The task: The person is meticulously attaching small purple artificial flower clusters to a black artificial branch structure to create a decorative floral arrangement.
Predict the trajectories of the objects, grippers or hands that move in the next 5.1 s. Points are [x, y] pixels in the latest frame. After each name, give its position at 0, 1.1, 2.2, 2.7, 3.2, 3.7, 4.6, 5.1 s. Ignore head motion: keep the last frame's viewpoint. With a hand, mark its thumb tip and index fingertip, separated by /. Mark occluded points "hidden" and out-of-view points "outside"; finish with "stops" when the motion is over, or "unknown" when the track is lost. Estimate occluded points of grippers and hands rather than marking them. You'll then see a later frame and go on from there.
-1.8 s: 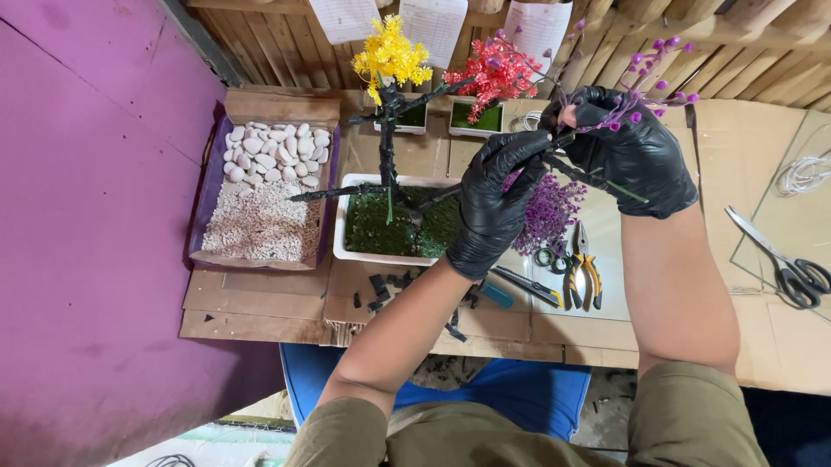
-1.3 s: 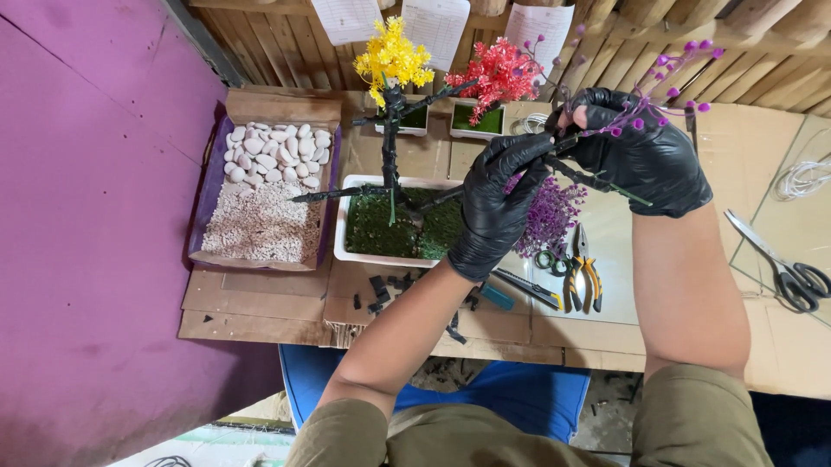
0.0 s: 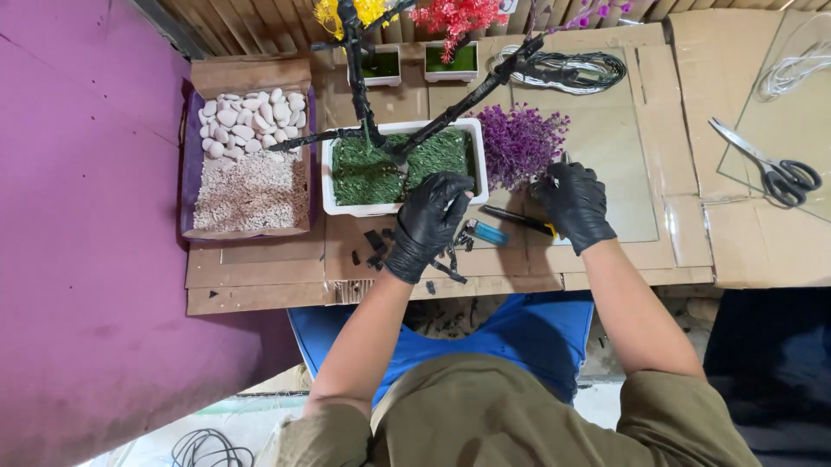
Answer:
purple artificial flower sprig: hidden [596, 162] [714, 274] [814, 198] outside outside outside outside
left hand: [469, 193]/[474, 182] [532, 216]/[531, 205] [554, 217]/[555, 213] [538, 153]/[542, 149] [540, 94]/[537, 78] stops
right hand: [539, 182]/[547, 173] [556, 194]/[561, 185] [560, 209]/[574, 196] [631, 144]/[633, 136] [607, 44]/[601, 36] [579, 53]/[575, 47] [574, 57]/[574, 51] [569, 70]/[573, 52]

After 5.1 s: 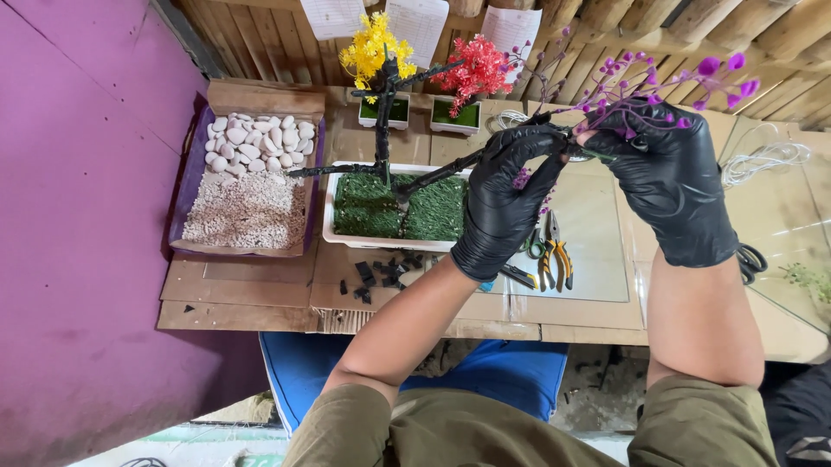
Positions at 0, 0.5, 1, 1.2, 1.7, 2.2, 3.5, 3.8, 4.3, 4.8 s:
purple artificial flower sprig: [684, 88] [676, 76] [660, 89] stops
purple artificial flower sprig: hidden hidden hidden hidden hidden hidden [557, 179] [561, 185] [557, 188] [636, 168]
left hand: [557, 154]/[559, 139] [556, 151]/[554, 142] [521, 179]/[519, 167] [483, 205]/[487, 201] [475, 224]/[477, 224] [475, 222]/[477, 221] [500, 209]/[492, 177] [550, 197]/[548, 157] [551, 195]/[538, 149] [548, 192]/[545, 205]
right hand: [580, 140]/[585, 126] [587, 138]/[584, 121] [622, 147]/[630, 109] [689, 167]/[681, 151] [567, 223]/[569, 206] [519, 243]/[525, 234] [574, 214]/[568, 219] [580, 218]/[576, 222] [578, 213]/[577, 218] [647, 205]/[641, 207]

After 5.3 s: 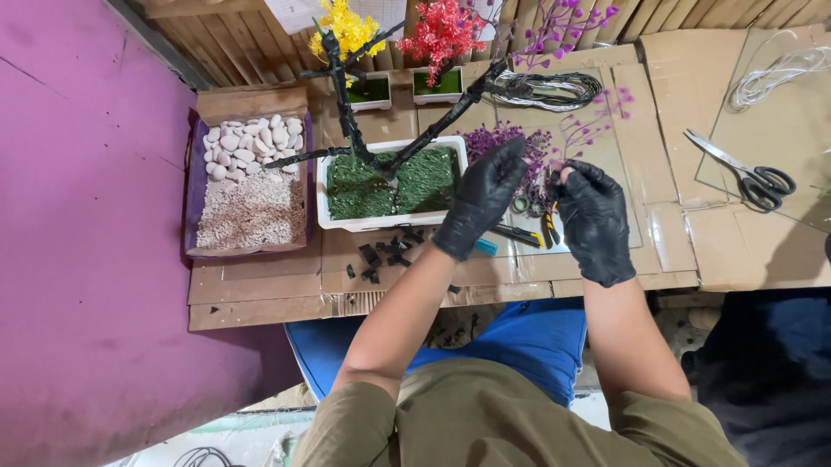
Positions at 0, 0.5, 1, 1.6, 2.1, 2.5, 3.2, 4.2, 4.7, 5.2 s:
purple artificial flower sprig: [591, 123] [545, 179] [577, 192] [657, 187] [619, 156] [611, 166] [618, 153] [611, 155] [608, 144] [608, 144]
left hand: [525, 161]/[523, 139] [525, 208]/[522, 206] [526, 224]/[522, 215] [513, 126]/[508, 89] [522, 99]/[522, 73] [520, 96]/[522, 77] [518, 94]/[524, 76] [522, 101]/[519, 75] [447, 196]/[449, 189] [493, 237]/[497, 226]
right hand: [564, 169]/[565, 162] [516, 218]/[523, 206] [502, 235]/[512, 215] [568, 130]/[593, 132] [558, 103]/[577, 102] [547, 106]/[573, 105] [543, 107]/[569, 102] [545, 115]/[573, 91] [565, 185]/[573, 164] [516, 190]/[526, 167]

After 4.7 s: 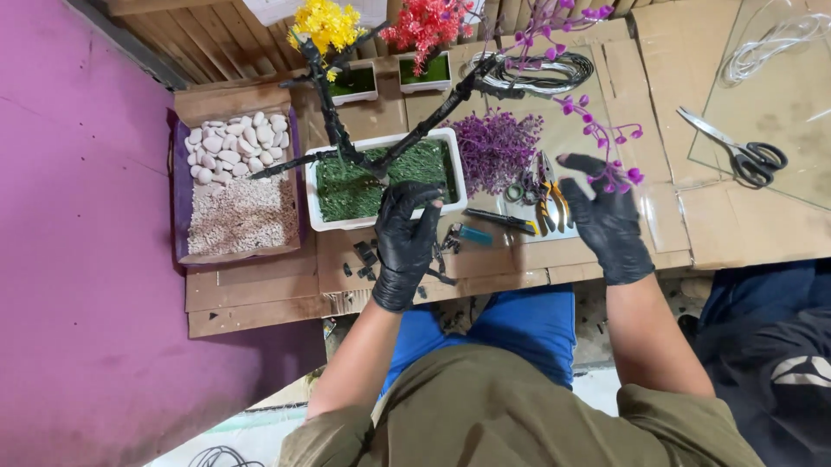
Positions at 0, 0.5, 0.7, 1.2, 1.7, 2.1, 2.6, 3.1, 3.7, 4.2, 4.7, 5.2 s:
purple artificial flower sprig: hidden hidden hidden hidden [520, 175] [536, 173] [512, 200] [538, 181] [577, 104] [541, 63] [556, 76] [540, 66]
left hand: [439, 196]/[441, 188] [487, 232]/[491, 221] [510, 223]/[508, 199] [505, 167]/[513, 165] [509, 175]/[508, 174] [503, 193]/[501, 186] [484, 210]/[483, 204] [482, 189]/[484, 180] [442, 113]/[442, 101] [442, 76]/[438, 58] stops
right hand: [558, 176]/[565, 153] [508, 178]/[518, 154] [492, 158]/[500, 139] [513, 140]/[516, 126] [548, 158]/[551, 134] [514, 187]/[527, 167] [494, 212]/[512, 179] [504, 191]/[514, 184] [532, 99]/[545, 95] [499, 73]/[516, 67] [512, 92]/[526, 79] [496, 77]/[512, 70]

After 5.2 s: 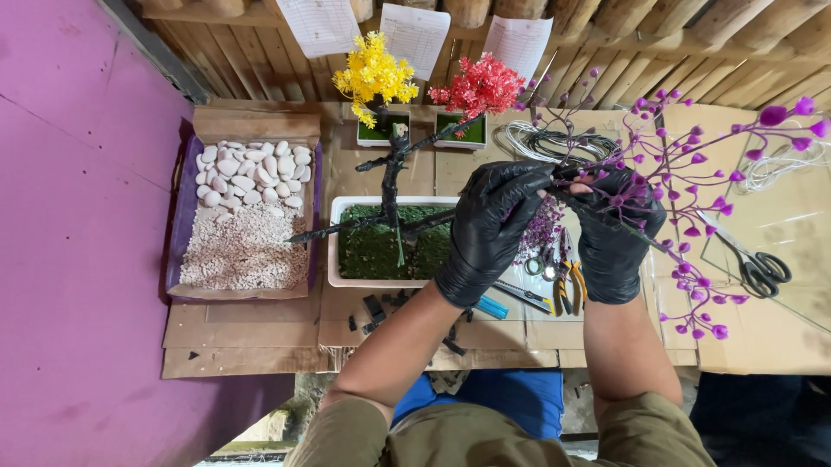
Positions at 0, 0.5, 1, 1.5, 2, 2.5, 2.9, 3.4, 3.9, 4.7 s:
purple artificial flower sprig: [634, 189] [630, 189] [627, 187] [628, 183] [630, 184] [627, 172] [657, 178] [657, 178] [657, 178] [655, 171]
left hand: [543, 192]/[549, 172] [541, 190]/[548, 173] [540, 190]/[546, 173] [540, 190]/[546, 176] [541, 190]/[544, 178] [528, 214]/[525, 191] [518, 277]/[518, 262] [531, 315]/[539, 306] [509, 300]/[516, 295] [506, 295]/[511, 289]
right hand: [570, 178]/[589, 176] [570, 182]/[589, 178] [572, 177]/[588, 174] [562, 186]/[581, 178] [572, 188]/[583, 162] [615, 200]/[626, 175] [603, 234]/[621, 208] [615, 280]/[631, 257] [600, 211]/[624, 187] [590, 185]/[587, 185]

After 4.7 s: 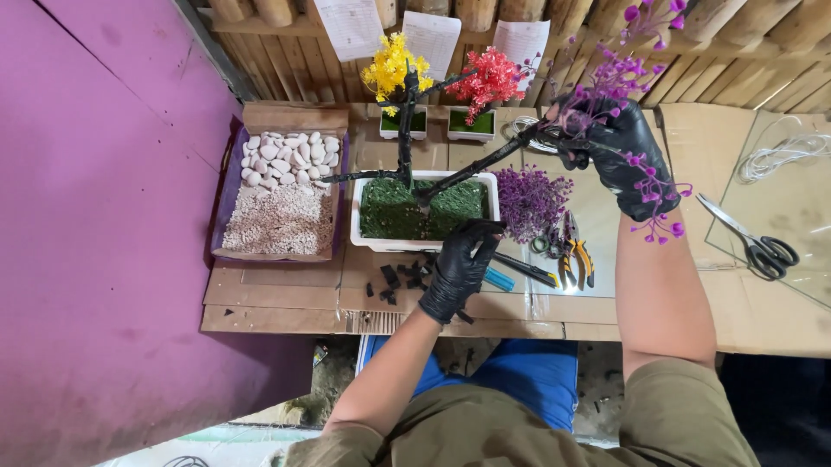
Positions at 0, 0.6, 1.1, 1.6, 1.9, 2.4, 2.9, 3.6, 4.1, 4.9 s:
left hand: [501, 232]/[506, 229] [527, 144]/[528, 123] [543, 119]/[548, 109] [544, 117]/[538, 118] [546, 114]/[537, 117] [552, 112]/[543, 113] [555, 115]/[547, 113] [524, 152]/[526, 135] [557, 248]/[549, 217] [534, 229]/[513, 189]
right hand: [558, 114]/[557, 115] [554, 96]/[552, 91] [576, 106]/[578, 91] [596, 192]/[587, 183] [584, 213]/[577, 204] [577, 223]/[571, 214] [581, 230]/[579, 222] [597, 231]/[593, 220] [561, 222]/[568, 207] [552, 174]/[562, 163]

